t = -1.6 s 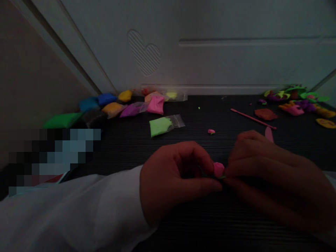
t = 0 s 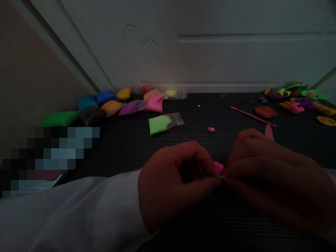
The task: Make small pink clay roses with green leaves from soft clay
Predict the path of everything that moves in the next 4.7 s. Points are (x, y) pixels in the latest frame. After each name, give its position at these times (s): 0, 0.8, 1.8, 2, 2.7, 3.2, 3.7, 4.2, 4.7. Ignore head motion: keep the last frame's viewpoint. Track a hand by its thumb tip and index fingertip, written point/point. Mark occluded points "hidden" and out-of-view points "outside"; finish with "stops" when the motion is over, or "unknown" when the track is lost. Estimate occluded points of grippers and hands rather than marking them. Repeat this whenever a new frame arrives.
pink clay rose with green leaf: (218, 169) (223, 179) (225, 182) (225, 183) (227, 186) (229, 179) (224, 174) (225, 170) (225, 169)
left hand: (222, 183)/(216, 175) (217, 186)/(224, 177) (221, 192)/(223, 137) (222, 190)/(220, 136) (223, 190)/(230, 145) (218, 177)/(221, 153) (223, 174)/(217, 178) (217, 167)/(219, 172) (219, 165)/(216, 172)
right hand: (232, 182)/(224, 178) (240, 196)/(231, 185) (234, 188)/(222, 183) (233, 189)/(222, 181) (237, 193)/(224, 186) (232, 191)/(226, 178) (230, 183)/(224, 174) (230, 177)/(224, 169) (230, 176)/(226, 168)

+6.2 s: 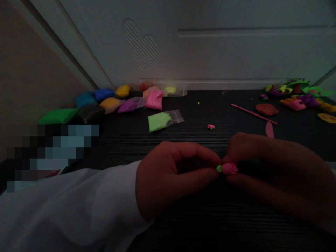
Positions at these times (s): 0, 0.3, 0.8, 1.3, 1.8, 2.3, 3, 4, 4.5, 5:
pink clay rose with green leaf: (228, 169) (232, 166) (234, 155) (227, 158) (227, 159) (226, 158) (227, 159) (227, 157) (226, 155) (220, 159)
left hand: (222, 173)/(228, 170) (225, 179)/(237, 178) (221, 168)/(223, 164) (217, 166)/(218, 162) (215, 166)/(220, 166) (214, 165)/(221, 164) (219, 165)/(218, 161) (217, 161)/(217, 158) (217, 159)/(213, 158) (215, 159)/(213, 161)
right hand: (232, 182)/(225, 169) (231, 180)/(226, 167) (231, 169)/(229, 160) (227, 168)/(224, 160) (225, 176)/(224, 163) (224, 177)/(223, 164) (227, 174)/(224, 162) (226, 171)/(221, 159) (227, 167)/(223, 154) (223, 168)/(219, 158)

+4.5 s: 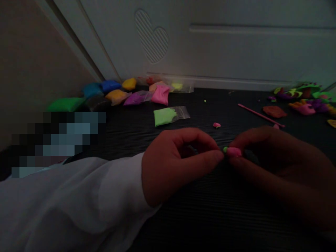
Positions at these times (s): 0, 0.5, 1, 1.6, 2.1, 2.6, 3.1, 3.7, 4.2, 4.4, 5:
pink clay rose with green leaf: (233, 152) (227, 156) (227, 156) (228, 156) (228, 156) (226, 157) (225, 159) (229, 155) (231, 150) (231, 152) (230, 153)
right hand: (234, 164)/(230, 151) (229, 165)/(225, 155) (230, 166)/(226, 155) (229, 165)/(225, 155) (230, 166)/(226, 155) (229, 166)/(225, 156) (229, 168)/(223, 158) (233, 167)/(227, 153) stops

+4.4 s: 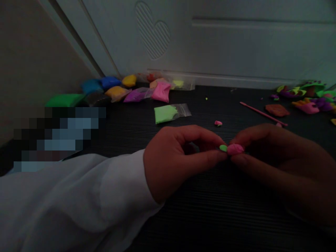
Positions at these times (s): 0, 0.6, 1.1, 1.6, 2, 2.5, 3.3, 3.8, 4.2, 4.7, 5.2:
pink clay rose with green leaf: (234, 149) (233, 151) (235, 152) (233, 161) (238, 163) (238, 169) (238, 166) (244, 167) (245, 163) (240, 161) (238, 158)
left hand: (227, 155)/(225, 148) (229, 157)/(226, 149) (231, 160)/(229, 153) (233, 166)/(235, 162) (239, 164)/(235, 164) (238, 168)/(235, 169) (229, 160)/(239, 170) (234, 166)/(241, 169) (233, 165)/(243, 167) (230, 159)/(235, 160) (231, 159)/(231, 158)
right hand: (234, 162)/(230, 149) (234, 163)/(230, 150) (235, 165)/(230, 150) (239, 175)/(231, 153) (241, 181)/(236, 158) (239, 181)/(234, 168) (242, 182)/(238, 165) (243, 183)/(241, 158) (243, 178)/(238, 159) (239, 173)/(234, 156) (238, 173)/(233, 156)

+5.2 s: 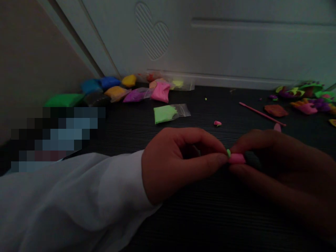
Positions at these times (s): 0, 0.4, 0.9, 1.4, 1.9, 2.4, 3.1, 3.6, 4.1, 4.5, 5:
pink clay rose with green leaf: (236, 158) (235, 157) (232, 157) (232, 160) (235, 164) (233, 165) (234, 162) (236, 159) (234, 154) stops
left hand: (229, 159)/(229, 158) (229, 157)/(226, 157) (228, 157)/(223, 156) (229, 158)/(223, 157) (229, 162)/(226, 161) (226, 160)/(225, 159) (225, 158)/(225, 159) (224, 155)/(225, 160) (225, 160)/(224, 149) stops
right hand: (235, 173)/(231, 156) (234, 170)/(230, 154) (234, 169)/(230, 156) (232, 169)/(229, 159) (236, 172)/(230, 161) (234, 170)/(229, 161) (237, 171)/(231, 161) (233, 170)/(226, 157) (233, 168)/(227, 155) (232, 169)/(227, 156) (229, 169)/(225, 154)

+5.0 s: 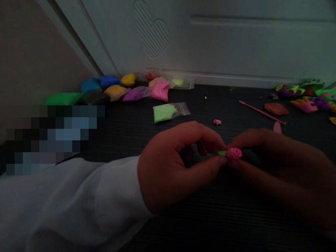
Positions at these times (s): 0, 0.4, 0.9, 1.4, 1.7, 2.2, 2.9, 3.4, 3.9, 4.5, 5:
left hand: (227, 162)/(226, 151) (224, 160)/(225, 151) (223, 159)/(225, 151) (223, 157)/(224, 150) (225, 157)/(224, 150) (224, 157)/(223, 149) (225, 150)/(222, 152) (225, 156)/(227, 151) (234, 159)/(242, 167) (231, 157)/(232, 157) (228, 155)/(228, 151)
right hand: (230, 169)/(226, 154) (233, 169)/(225, 153) (232, 166)/(226, 153) (234, 166)/(226, 151) (234, 166)/(227, 151) (236, 166)/(230, 151) (233, 163)/(228, 153) (235, 160)/(229, 152) (237, 165)/(229, 156) (238, 164)/(232, 151) (239, 163)/(231, 148)

